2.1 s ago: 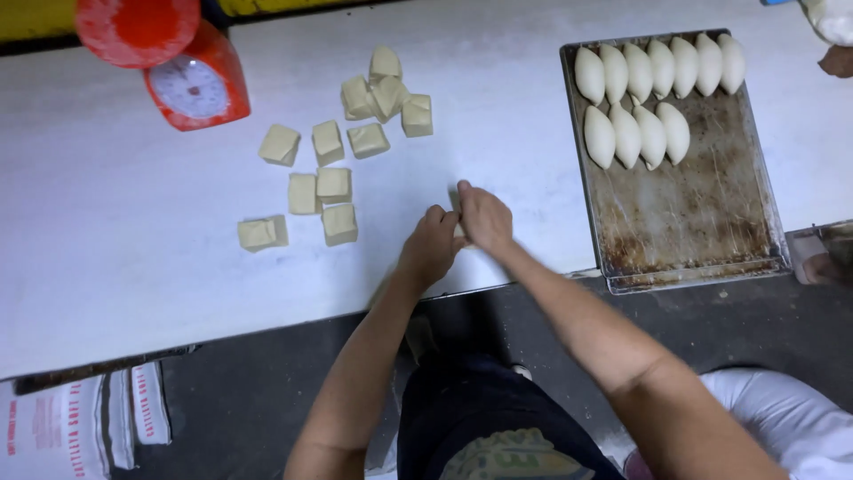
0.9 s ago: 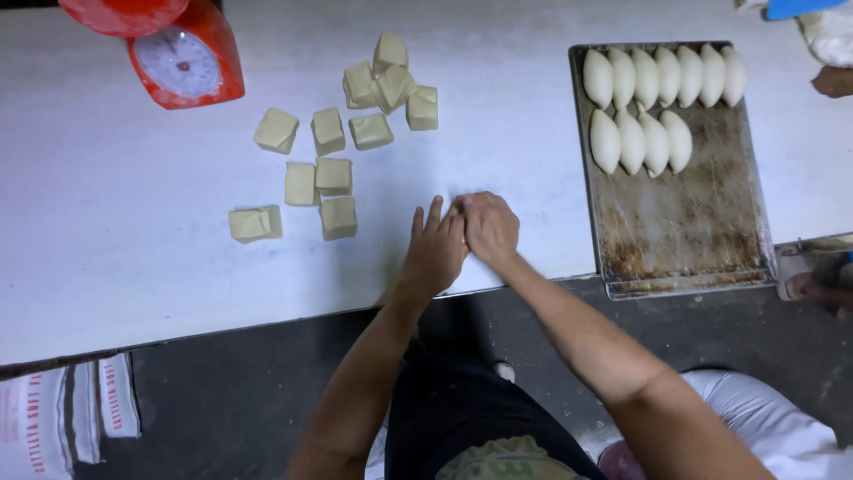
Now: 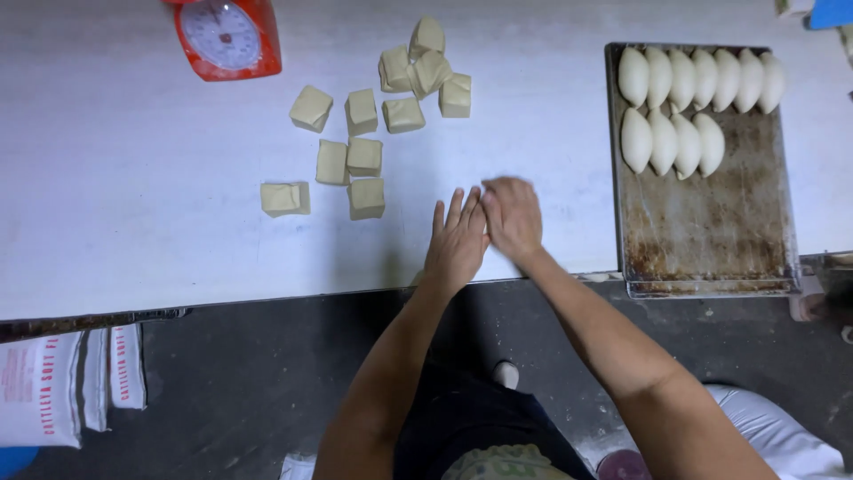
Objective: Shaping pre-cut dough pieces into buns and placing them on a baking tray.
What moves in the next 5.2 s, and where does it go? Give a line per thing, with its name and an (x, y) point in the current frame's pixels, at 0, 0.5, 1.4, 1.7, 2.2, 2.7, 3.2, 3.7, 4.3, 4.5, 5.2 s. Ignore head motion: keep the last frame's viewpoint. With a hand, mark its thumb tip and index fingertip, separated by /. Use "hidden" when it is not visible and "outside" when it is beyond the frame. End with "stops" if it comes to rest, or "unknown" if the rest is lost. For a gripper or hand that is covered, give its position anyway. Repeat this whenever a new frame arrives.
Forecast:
pale dough piece (tapered bun): (485, 231) (490, 227) (499, 219) (480, 224) (763, 120) (737, 119) (720, 139) stops
pale dough piece: (367, 197) (367, 197) (367, 197) (367, 197) (367, 197) (367, 197) (367, 197) (369, 233) (501, 233) (495, 229) (552, 218)
left hand: (489, 233)/(484, 199) (531, 230)/(522, 199) (484, 169)/(493, 171) (441, 185)/(443, 176) (490, 206)/(480, 193) (474, 206)/(464, 190) (340, 229)/(340, 224) (349, 223)/(362, 218) (487, 206)/(504, 212) (466, 194)/(489, 209) (526, 180)/(552, 223)
right hand: (487, 193)/(487, 186) (529, 212)/(515, 179) (516, 175)/(495, 169) (493, 239)/(480, 208) (757, 127)/(778, 105) (740, 124)/(745, 129) (374, 188)/(381, 189) (391, 230)/(402, 198) (503, 243)/(514, 220) (504, 246)/(512, 210) (571, 236)/(555, 214)

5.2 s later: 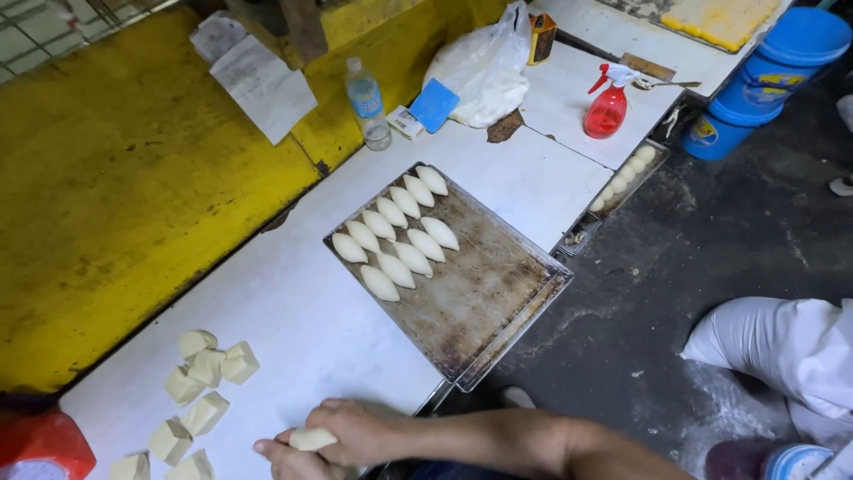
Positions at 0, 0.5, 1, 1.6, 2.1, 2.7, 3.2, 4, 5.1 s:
pale dough piece: (313, 439) (296, 449) (314, 476) (314, 417) (301, 428) (300, 439) (318, 418) (302, 442) (307, 444)
left hand: (258, 441)/(316, 442) (261, 448)/(292, 448) (278, 452)/(305, 465) (320, 460)/(278, 457) (348, 448)/(306, 430) (294, 449)/(292, 432) (304, 406)/(289, 395) (306, 435)/(300, 420) (312, 443)/(296, 434)
right hand: (322, 450)/(309, 436) (277, 414)/(290, 440) (297, 416)/(307, 457) (368, 402)/(362, 374) (322, 427)/(320, 418) (317, 402)/(315, 397) (324, 404)/(313, 380) (267, 405)/(299, 416) (275, 403)/(302, 408)

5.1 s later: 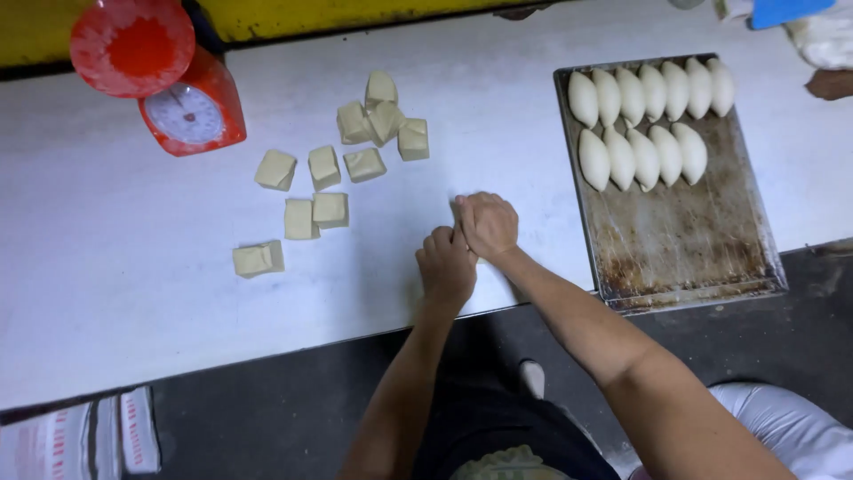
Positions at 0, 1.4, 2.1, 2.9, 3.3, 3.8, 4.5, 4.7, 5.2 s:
pale dough piece: (476, 255) (486, 249) (487, 254) (487, 259) (498, 267) (499, 272) hidden hidden hidden
left hand: (465, 254)/(459, 237) (488, 257)/(479, 224) (487, 258)/(480, 228) (491, 268)/(483, 234) (493, 277)/(491, 251) (501, 280)/(481, 230) (490, 196)/(492, 196) (509, 210)/(503, 217) (498, 232)/(491, 218)
right hand: (460, 199)/(469, 219) (471, 206)/(482, 230) (491, 214)/(488, 225) (487, 223)/(488, 236) (489, 270)/(486, 235) (519, 252)/(508, 220) (520, 190)/(493, 181) (513, 211)/(492, 202) (500, 224)/(486, 206)

